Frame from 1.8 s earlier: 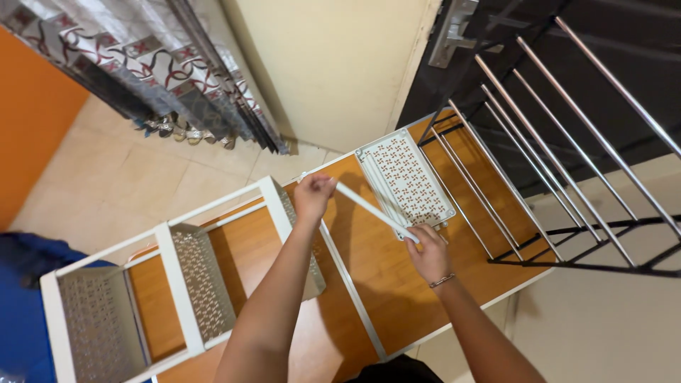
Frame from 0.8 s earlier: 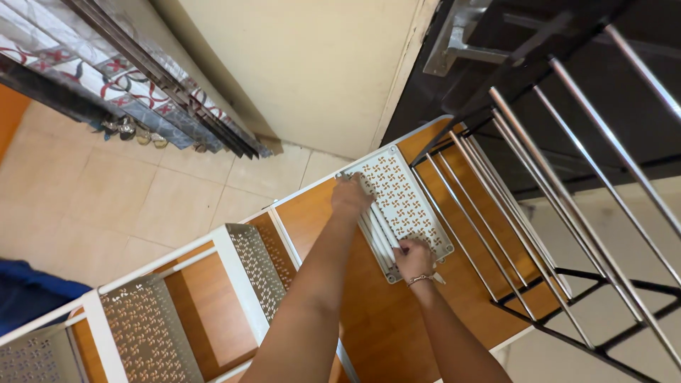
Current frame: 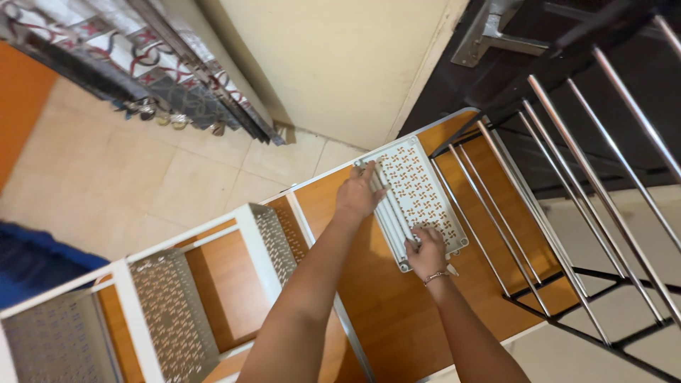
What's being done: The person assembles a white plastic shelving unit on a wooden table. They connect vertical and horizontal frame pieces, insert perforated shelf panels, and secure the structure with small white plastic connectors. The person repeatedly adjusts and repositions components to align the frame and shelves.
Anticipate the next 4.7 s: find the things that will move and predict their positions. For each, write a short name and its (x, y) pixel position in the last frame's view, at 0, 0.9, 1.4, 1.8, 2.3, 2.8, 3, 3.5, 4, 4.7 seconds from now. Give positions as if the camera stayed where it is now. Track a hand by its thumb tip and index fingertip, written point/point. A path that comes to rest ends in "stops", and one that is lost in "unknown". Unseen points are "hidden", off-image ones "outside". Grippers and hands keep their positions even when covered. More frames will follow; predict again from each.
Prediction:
white plastic shelving unit with wheels: (149, 324) (181, 324) (191, 316) (195, 327) (197, 320) (206, 319) (208, 323) (224, 313) (244, 303) (247, 298)
left hand: (385, 193)/(371, 160) (285, 357)/(274, 330) (294, 343)/(283, 344) (303, 345)/(291, 345) (249, 348)/(222, 336) outside outside outside/(85, 380) (132, 374)/(107, 363) (137, 374)/(110, 363)
right hand: (408, 241)/(412, 230) (331, 311)/(332, 304) (344, 302)/(345, 296) (343, 300)/(346, 302) (348, 296)/(351, 295) (334, 275)/(334, 257) (327, 271)/(333, 246) (344, 266)/(349, 241) (364, 261)/(370, 238) (361, 260)/(367, 233)

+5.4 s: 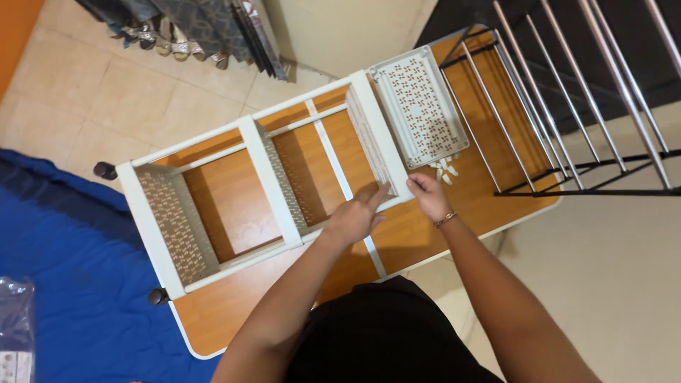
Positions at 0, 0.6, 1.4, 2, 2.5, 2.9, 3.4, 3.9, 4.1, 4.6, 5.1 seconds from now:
left hand: (382, 218)/(384, 184) (400, 197)/(385, 180) (392, 198)/(380, 178) (394, 200)/(381, 179) (382, 194)/(361, 159) (346, 111)/(328, 80) (347, 96)/(342, 75) (352, 109)/(345, 84) (353, 103)/(345, 76) stops
right hand: (409, 181)/(405, 180) (403, 181)/(395, 186) (398, 182)/(392, 188) (399, 181)/(393, 187) (405, 177)/(403, 171) (377, 115)/(380, 98) (361, 87)/(359, 75) (360, 94)/(360, 82) stops

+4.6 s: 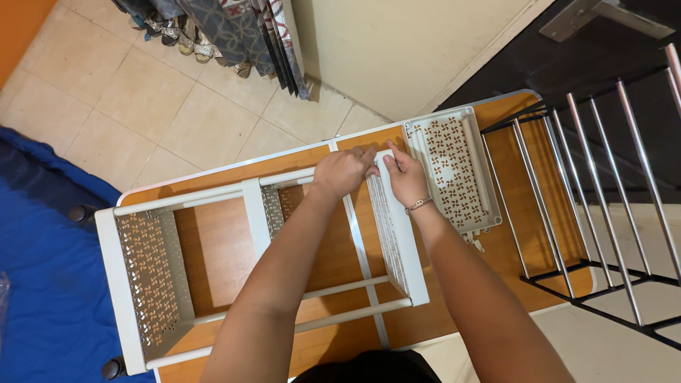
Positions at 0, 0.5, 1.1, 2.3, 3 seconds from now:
white plastic shelving unit with wheels: (264, 244) (262, 246) (261, 248) (272, 246) (278, 239)
left hand: (377, 171)/(374, 146) (378, 171)/(372, 148) (366, 183)/(366, 146) (321, 314)/(327, 285) (323, 180)/(310, 174)
right hand: (384, 158)/(387, 142) (385, 158)/(387, 143) (385, 160)/(396, 143) (423, 276)/(419, 273) (435, 177)/(424, 168)

